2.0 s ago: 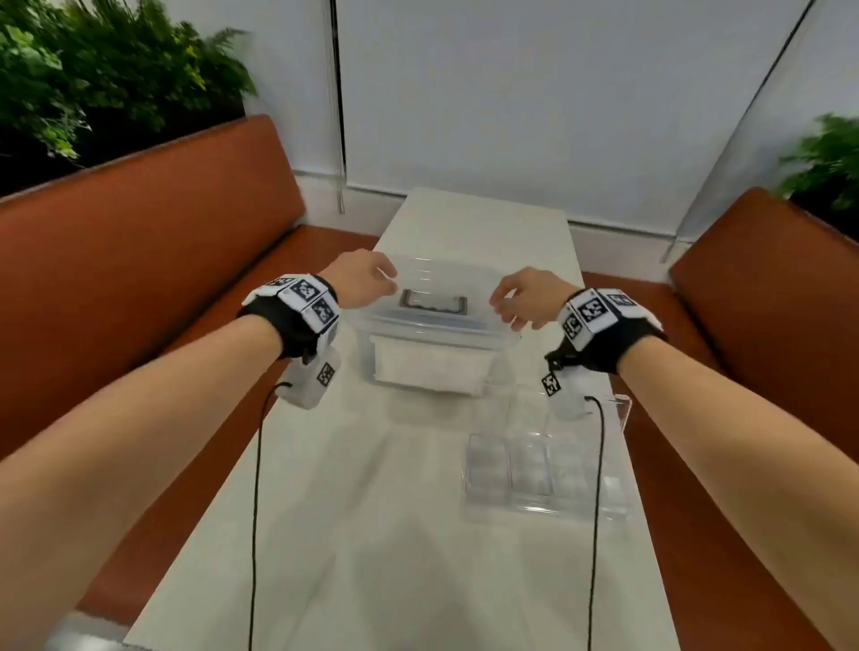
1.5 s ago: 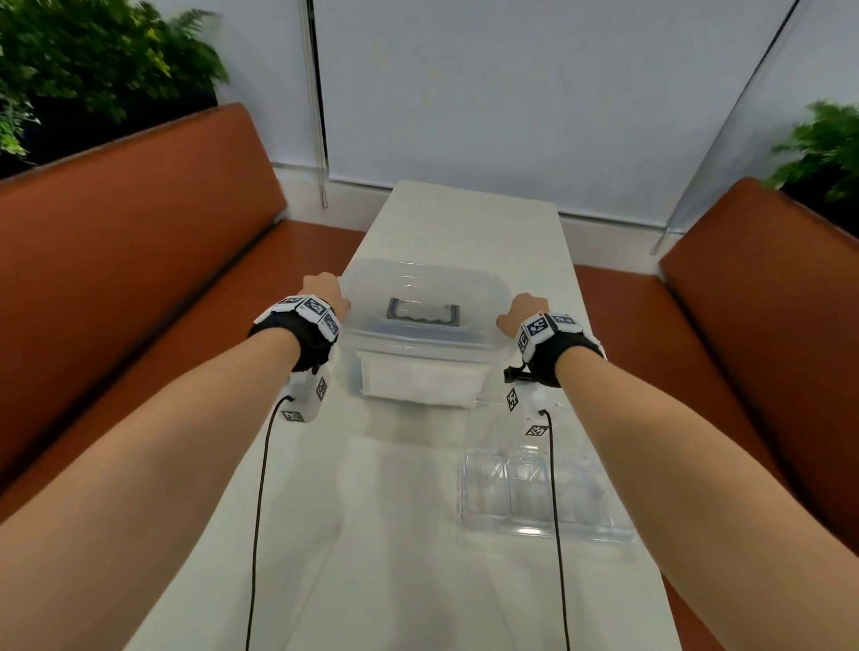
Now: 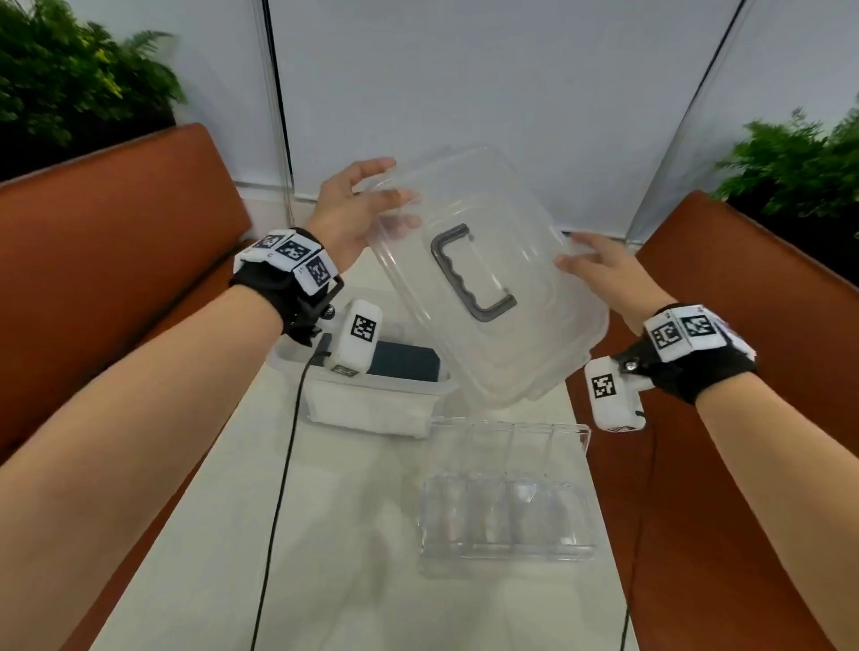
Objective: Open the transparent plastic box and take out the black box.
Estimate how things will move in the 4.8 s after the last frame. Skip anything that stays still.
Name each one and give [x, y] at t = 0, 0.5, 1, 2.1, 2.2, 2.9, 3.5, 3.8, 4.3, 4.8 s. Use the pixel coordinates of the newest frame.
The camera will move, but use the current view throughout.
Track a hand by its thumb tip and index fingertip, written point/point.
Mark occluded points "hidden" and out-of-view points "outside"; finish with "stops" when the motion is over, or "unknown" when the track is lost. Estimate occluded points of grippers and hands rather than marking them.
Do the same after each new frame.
clear plastic lid with grey handle: [483, 273] [579, 281] [513, 378] [499, 385] stops
large transparent plastic box: [373, 385] [370, 348] [372, 347] [374, 345] [387, 357] [365, 354] [359, 350] [362, 351] [363, 354] [369, 363]
black box with hinged lid: [396, 362] [396, 362] [396, 362] [396, 362] [396, 362] [367, 357] [375, 360] [377, 360] [377, 343] [378, 314]
left hand: [409, 197]/[393, 170] [472, 326]/[456, 325] [469, 369]/[447, 378] [450, 340]/[431, 328] [407, 320]/[392, 305] [286, 339]/[277, 313] [289, 338]/[277, 309] stops
right hand: [557, 257]/[565, 242] [630, 309]/[634, 291] [560, 395]/[559, 391] [567, 331]/[553, 320] [533, 305]/[521, 296] [401, 359]/[417, 350] [400, 368]/[427, 349] [397, 354]/[429, 350] [380, 325]/[408, 320] [381, 281]/[412, 270]

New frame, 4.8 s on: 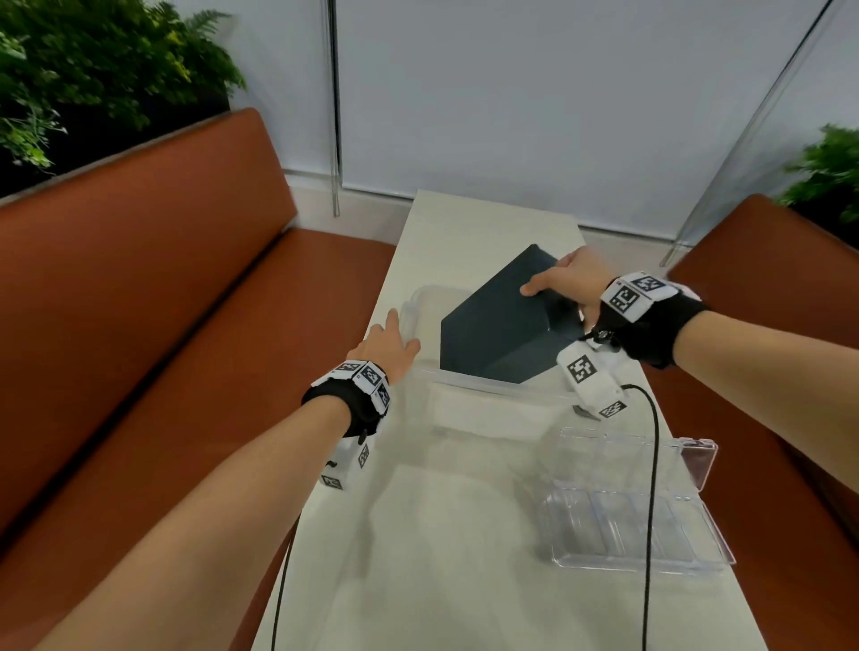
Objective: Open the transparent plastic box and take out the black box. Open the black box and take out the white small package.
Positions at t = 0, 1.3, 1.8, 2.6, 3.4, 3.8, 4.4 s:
large transparent plastic box: [489, 369] [505, 389] stops
black box with hinged lid: [510, 322] [432, 560] [439, 579] [457, 611] [451, 525] stops
left hand: [415, 339]/[393, 310] [373, 496]/[361, 494] [378, 527]/[358, 520] [376, 469]/[375, 489] [402, 393]/[381, 394] [393, 420]/[380, 397] [400, 452]/[408, 416]
right hand: [521, 290]/[559, 280] [479, 524]/[512, 509] [491, 549]/[512, 542] [555, 485]/[547, 497] [555, 379]/[540, 397] [543, 379]/[535, 357] [461, 487]/[449, 470]

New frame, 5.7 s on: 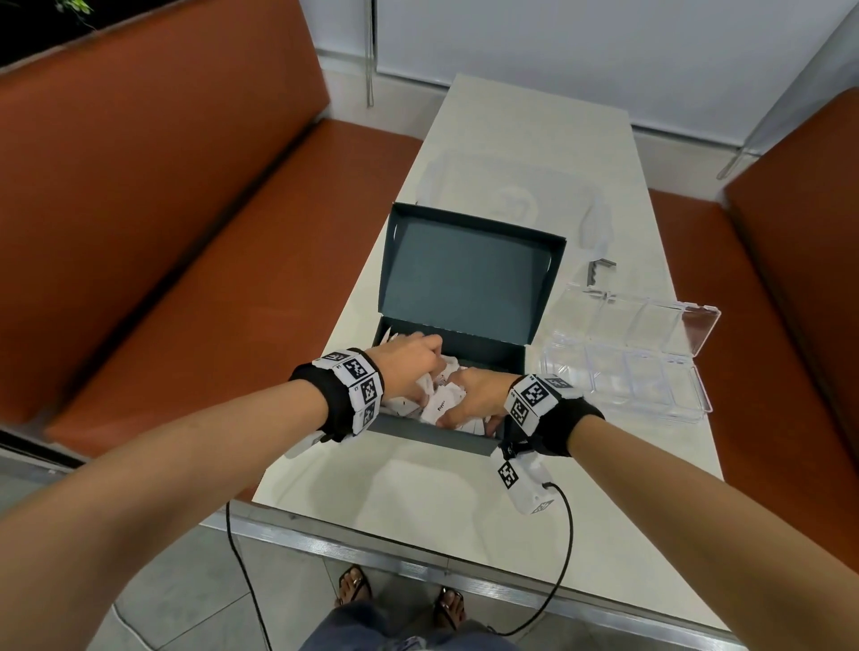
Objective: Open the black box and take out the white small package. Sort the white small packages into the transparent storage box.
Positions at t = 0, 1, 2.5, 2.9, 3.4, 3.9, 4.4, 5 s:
bunch of small white packets: [435, 395] [424, 356] [449, 315] [489, 320] [593, 335] [599, 336] [537, 315] [531, 324]
small white packet: hidden hidden hidden hidden hidden [669, 347] [622, 343] [573, 367]
left hand: [428, 401]/[430, 382] [438, 318]/[431, 300] [461, 303]/[481, 303] [503, 313]/[504, 313] [615, 327]/[598, 320] [623, 346]/[603, 320] [561, 325]/[543, 305] [555, 331]/[536, 313]
right hand: [438, 422]/[441, 395] [473, 369]/[486, 375] [445, 327]/[446, 309] [565, 343]/[557, 334] [610, 354]/[619, 347] [645, 340]/[643, 333] [621, 330]/[609, 324] [570, 364]/[560, 355]

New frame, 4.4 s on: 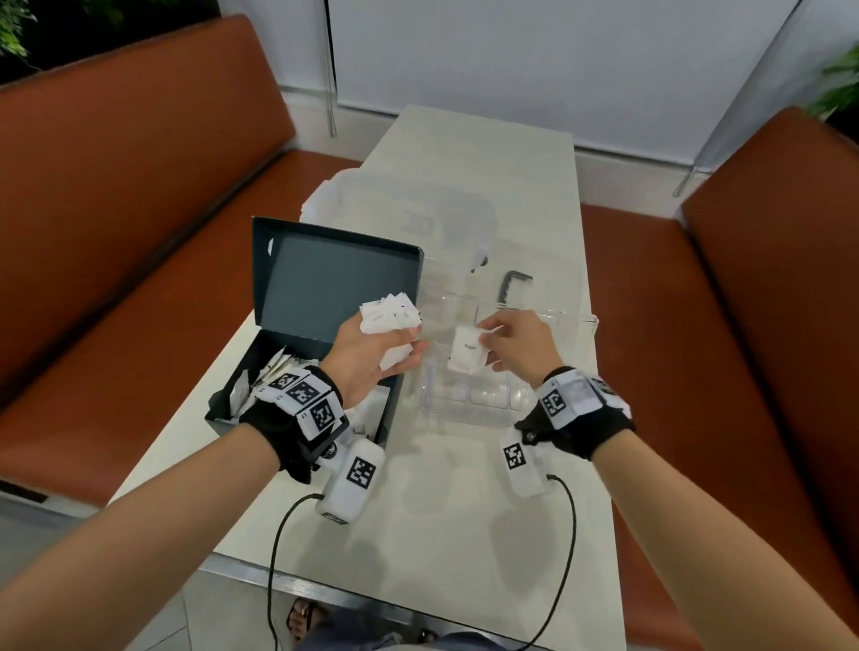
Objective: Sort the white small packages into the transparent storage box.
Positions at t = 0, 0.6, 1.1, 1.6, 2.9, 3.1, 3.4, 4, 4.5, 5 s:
bunch of small white packets: [391, 323] [386, 333] [392, 333] [403, 338] [420, 329] [413, 321] [408, 320] [397, 325] stops
small white packet: [468, 349] [443, 377] [444, 380] [445, 384] [445, 384] [445, 384] [445, 384] hidden hidden hidden
small white packet: hidden hidden hidden hidden [445, 350] [438, 341] [472, 312] [443, 386] [440, 387] [448, 389]
left hand: [416, 333]/[408, 314] [410, 339]/[403, 322] [417, 339]/[409, 324] [408, 338]/[419, 325] [435, 319]/[431, 311] [428, 317]/[423, 306] [424, 317]/[420, 305] [409, 320]/[405, 309] stops
right hand: [489, 339]/[479, 333] [455, 375]/[449, 367] [444, 383]/[447, 383] [445, 357]/[446, 366] [446, 345]/[447, 334] [440, 352]/[452, 339] [488, 311]/[485, 299] [458, 368]/[437, 371] [436, 391]/[434, 378] [438, 356]/[434, 357]

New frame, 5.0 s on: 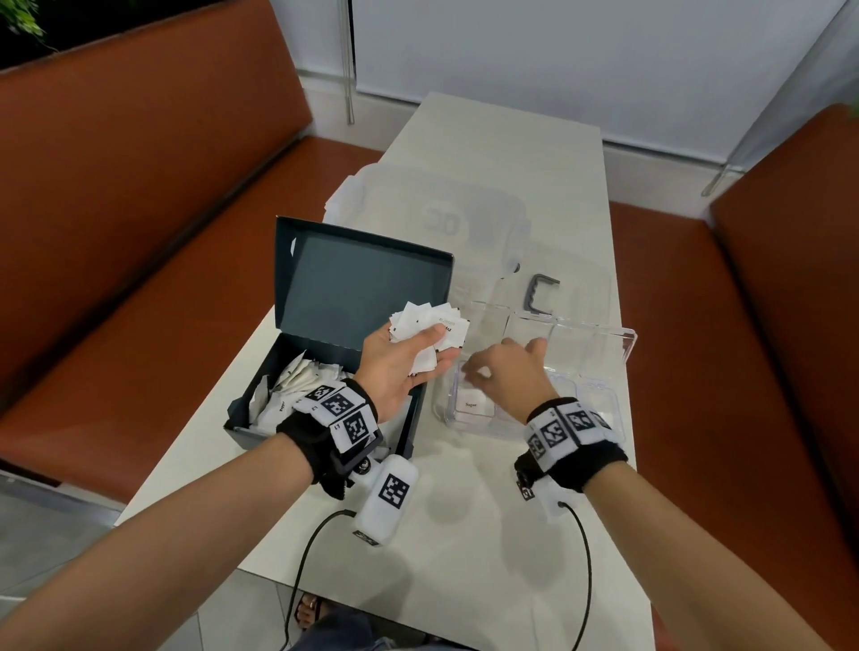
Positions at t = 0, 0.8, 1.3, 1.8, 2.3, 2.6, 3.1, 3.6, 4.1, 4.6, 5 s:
bunch of small white packets: [428, 332] [470, 342] [468, 344] [471, 346] [465, 343] [470, 352] [466, 347] [474, 346] [462, 343] stops
small white packet: hidden [507, 365] [524, 351] [515, 346] [519, 353] [514, 372] [507, 365] [510, 372] [527, 394] [506, 408] [506, 409]
left hand: [444, 330]/[437, 317] [488, 346]/[481, 331] [499, 356]/[488, 336] [504, 355]/[497, 340] [484, 341]/[484, 336] [503, 358]/[495, 354] [497, 352]/[493, 344] [503, 357]/[498, 342] [492, 356]/[481, 342] [487, 357]/[478, 344] [485, 356]/[476, 344]
right hand: [465, 367]/[460, 368] [508, 351]/[509, 350] [530, 341]/[523, 322] [507, 341]/[511, 327] [521, 346]/[533, 340] [505, 364]/[503, 345] [512, 357]/[509, 342] [514, 353]/[507, 337] [529, 374]/[528, 370] [517, 404]/[514, 389] [515, 406]/[507, 393]

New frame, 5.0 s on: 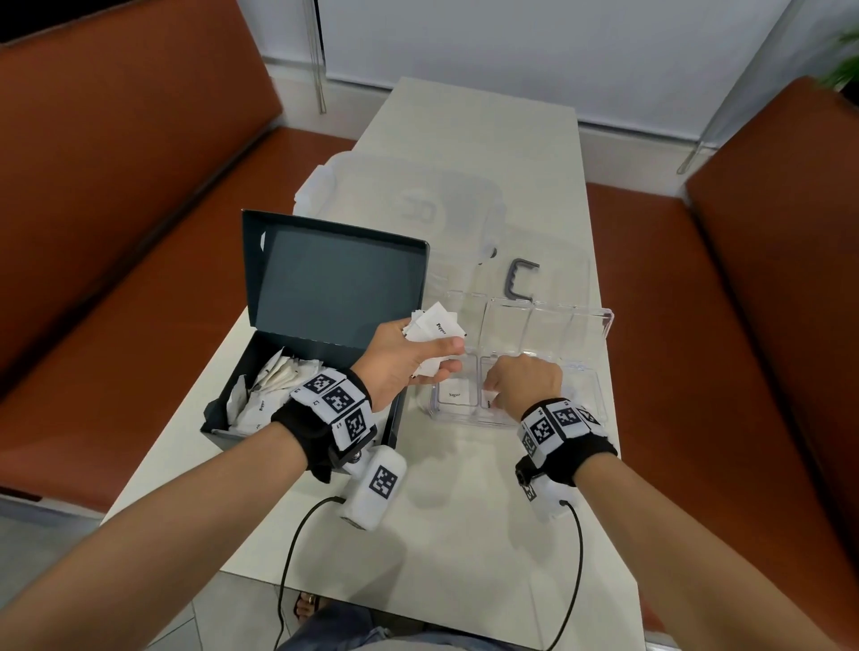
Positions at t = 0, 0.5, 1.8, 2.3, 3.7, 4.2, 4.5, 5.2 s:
bunch of small white packets: [434, 333] [450, 337] [459, 343] [457, 339] [435, 337] [431, 335] [435, 333] [452, 350]
small white packet: hidden hidden [494, 352] [479, 366] [492, 396] stops
small white packet: hidden hidden hidden hidden [450, 323] [446, 321] [451, 320] [505, 317]
left hand: [464, 343]/[455, 331] [482, 348]/[474, 335] [477, 346]/[482, 341] [480, 360]/[482, 340] [458, 341]/[454, 336] [454, 340]/[451, 335] [458, 338]/[454, 334] [465, 345]/[474, 343]
right hand: [499, 391]/[490, 379] [515, 312]/[504, 311] [508, 338]/[502, 332] [484, 348]/[488, 348] [500, 372]/[494, 375] [488, 395]/[482, 380] [490, 380]/[484, 361] [518, 316]/[518, 312]

